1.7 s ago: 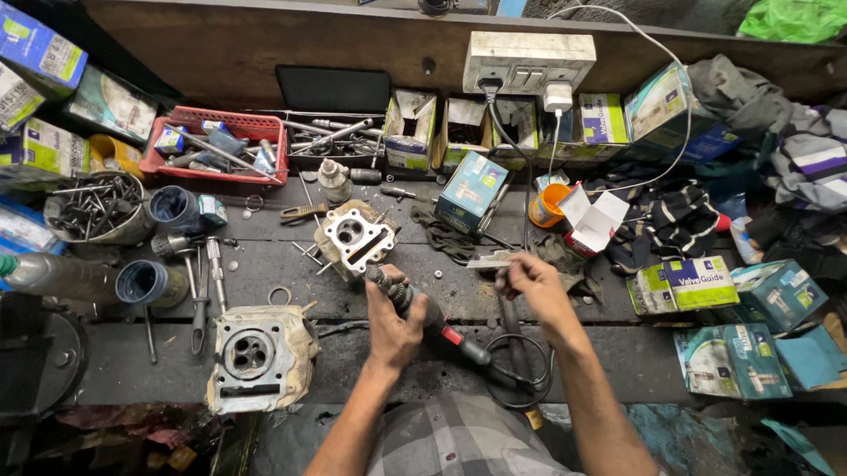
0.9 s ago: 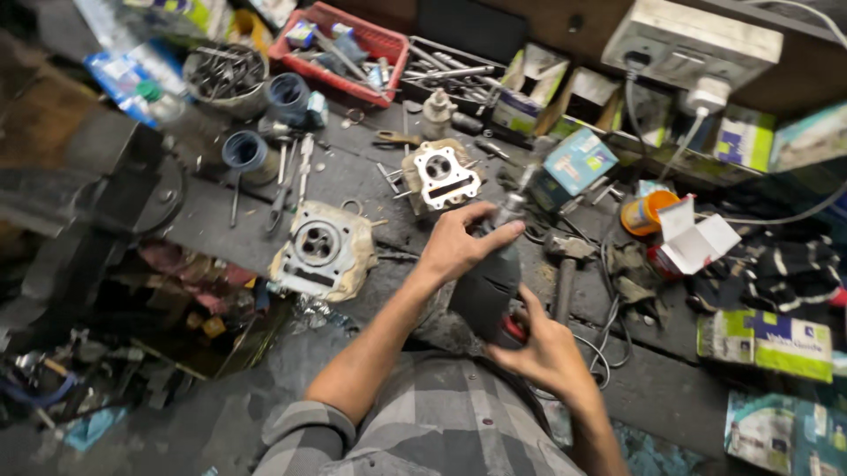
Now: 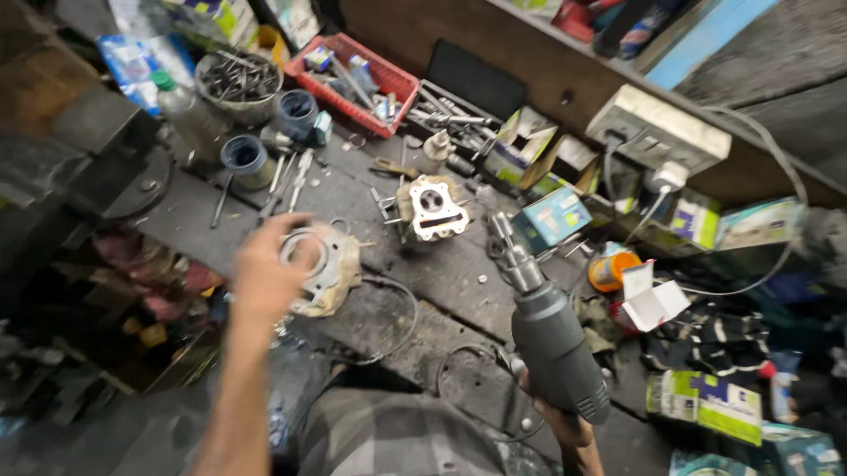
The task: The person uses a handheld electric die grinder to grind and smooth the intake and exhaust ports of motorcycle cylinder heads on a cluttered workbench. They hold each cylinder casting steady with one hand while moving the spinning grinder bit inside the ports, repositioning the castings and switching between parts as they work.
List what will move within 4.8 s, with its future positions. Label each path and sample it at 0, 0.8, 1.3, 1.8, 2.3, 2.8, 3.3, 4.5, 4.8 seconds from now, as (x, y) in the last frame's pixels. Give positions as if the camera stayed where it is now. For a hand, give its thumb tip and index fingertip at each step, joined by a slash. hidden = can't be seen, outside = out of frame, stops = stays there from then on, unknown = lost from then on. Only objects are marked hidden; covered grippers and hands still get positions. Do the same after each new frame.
grey electric drill-style grinder: (553, 344) (590, 372) (481, 368) (440, 336) (408, 242) (350, 232) (405, 244) (454, 342) (444, 365)
large cylinder head with round chamber ring: (320, 268) (345, 282) (341, 282) (338, 269) (336, 261) (334, 267) (343, 271) (342, 261) (347, 266)
left hand: (316, 243)/(308, 217) (346, 278)/(321, 234) (333, 261)/(337, 235) (327, 250)/(335, 233) stops
right hand: (532, 408)/(541, 354) (610, 453)/(584, 407) (517, 433)/(503, 367) (467, 393)/(456, 314) (451, 261)/(421, 220) (386, 221)/(359, 218) (462, 262)/(424, 225) (483, 384)/(466, 312) (471, 400)/(462, 334)

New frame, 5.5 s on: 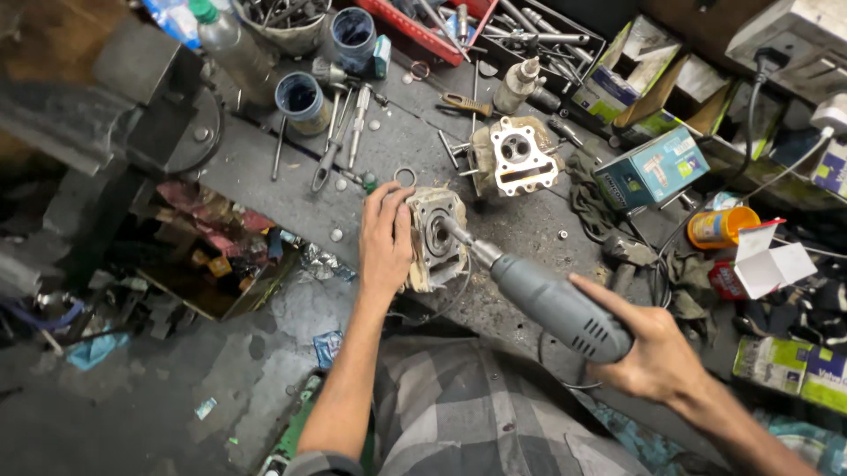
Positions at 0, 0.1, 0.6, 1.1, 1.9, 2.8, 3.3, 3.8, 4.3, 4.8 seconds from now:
grey electric drill-style grinder: (553, 304) (560, 281) (565, 289) (541, 213) (483, 220) (581, 343) (562, 278) (567, 288) (569, 297) (545, 277)
large cylinder head with round chamber ring: (433, 239) (432, 236) (423, 225) (415, 214) (420, 234) (431, 246) (418, 235) (406, 225) stops
right hand: (594, 360)/(576, 273) (599, 342)/(579, 255) (617, 345)/(576, 259) (602, 244)/(566, 190) (551, 233)/(493, 187) (598, 413)/(611, 331) (599, 341)/(582, 257) (608, 340)/(588, 262) (622, 360)/(597, 273) (587, 330)/(558, 241)

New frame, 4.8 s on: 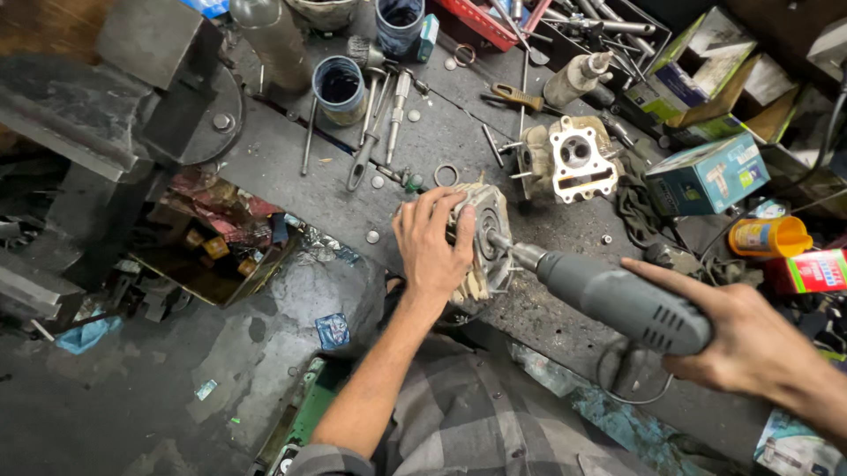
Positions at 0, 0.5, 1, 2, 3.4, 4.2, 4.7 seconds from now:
grey electric drill-style grinder: (615, 299) (584, 342) (634, 337) (545, 232) (632, 272) (636, 362) (589, 374)
large cylinder head with round chamber ring: (476, 243) (486, 247) (486, 250) (475, 250) (475, 238) (492, 263) (495, 269)
left hand: (468, 212)/(462, 198) (463, 211)/(466, 199) (462, 213)/(467, 200) (456, 210)/(459, 200) (462, 211)/(464, 195) (490, 224)/(495, 213) (504, 220)/(513, 216)
right hand: (664, 360)/(631, 261) (609, 404)/(614, 320) (669, 413)/(659, 325) (653, 242)/(573, 209) (703, 332)/(644, 245) (674, 433)/(647, 359) (610, 428)/(613, 345)

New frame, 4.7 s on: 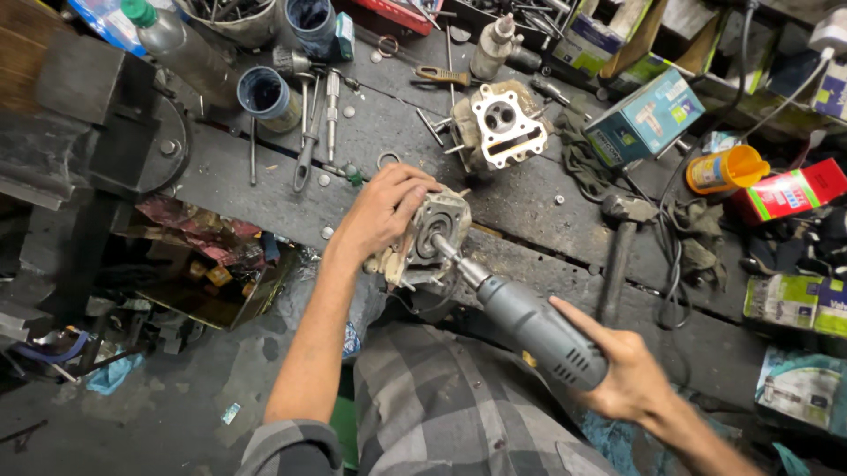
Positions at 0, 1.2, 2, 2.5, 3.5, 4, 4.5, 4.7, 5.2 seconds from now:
grey electric drill-style grinder: (536, 328) (500, 352) (530, 338) (503, 350) (548, 323) (563, 292) (542, 292) (546, 301) (516, 296)
right hand: (564, 378)/(553, 295) (524, 394)/(527, 331) (557, 398)/(559, 320) (544, 407)/(526, 313) (576, 390)/(570, 310) (594, 348)/(574, 273) (581, 344)/(552, 260) (596, 366)/(553, 262) (604, 357)/(544, 241)

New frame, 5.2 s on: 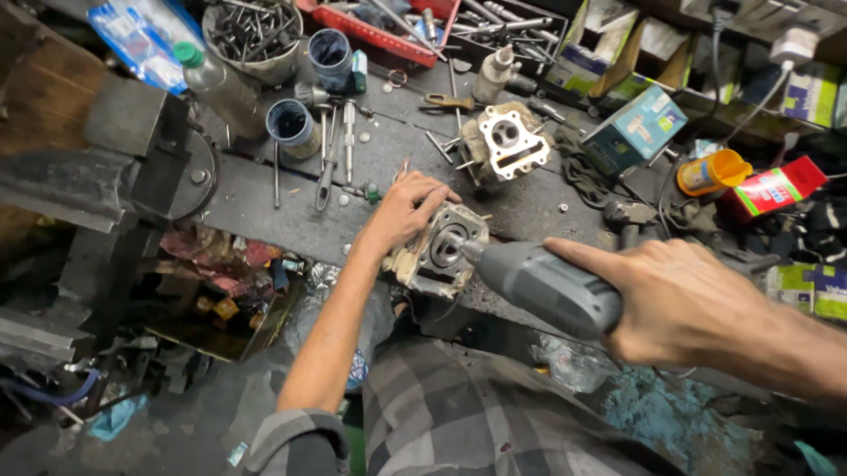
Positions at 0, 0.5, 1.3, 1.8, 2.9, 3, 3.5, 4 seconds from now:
grey electric drill-style grinder: (543, 284) (604, 343) (556, 315) (545, 291) (635, 348) (645, 351) (595, 309) (578, 309)
large cylinder head with round chamber ring: (439, 249) (444, 253) (444, 253) (442, 251) (419, 232) (405, 225) stops
left hand: (446, 193)/(453, 198) (446, 197)/(453, 203) (448, 197)/(455, 202) (449, 196)/(452, 201) (407, 189)/(414, 178) (380, 183)/(391, 175) (373, 180)/(379, 162) (377, 217)/(378, 193)
right hand: (631, 331)/(562, 234) (650, 406)/(622, 320) (599, 369)/(565, 286) (620, 332)/(547, 243) (652, 417)/(650, 345) (656, 421)/(657, 344) (617, 376)/(610, 304) (611, 374)/(591, 306)

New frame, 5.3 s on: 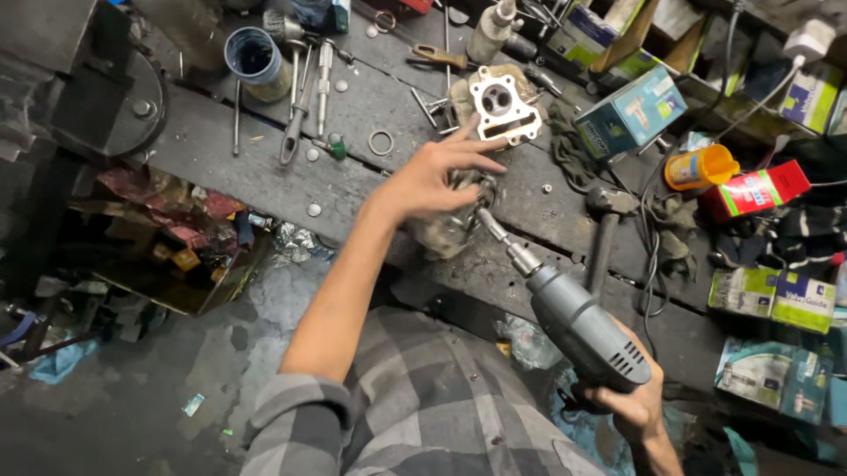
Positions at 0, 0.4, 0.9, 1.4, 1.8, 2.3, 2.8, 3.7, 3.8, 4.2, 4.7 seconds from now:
grey electric drill-style grinder: (582, 328) (576, 334) (564, 335) (564, 335) (567, 325) (571, 334) (558, 336) (569, 332) (570, 336) (563, 341) (570, 343)
large cylinder head with round chamber ring: (447, 214) (448, 204) (459, 208) (459, 206) (457, 198) (457, 194) (452, 187) stops
left hand: (471, 193)/(497, 173) (469, 173)/(485, 143) (475, 169)/(484, 143) (473, 165)/(478, 139) (471, 159)/(476, 133) (467, 153)/(473, 130) (446, 162)/(466, 154) (573, 357)/(584, 281) (570, 357)/(581, 280) (555, 344)/(573, 273) (560, 338)/(575, 267)
right hand: (597, 390)/(600, 320) (586, 399)/(593, 331) (575, 405)/(583, 327) (579, 409)/(585, 318) (578, 406)/(587, 307) (583, 413)/(593, 318) (569, 412)/(586, 313) (577, 417)/(597, 324) (574, 419)/(600, 327) (569, 427)/(595, 334) (577, 447)/(601, 350)

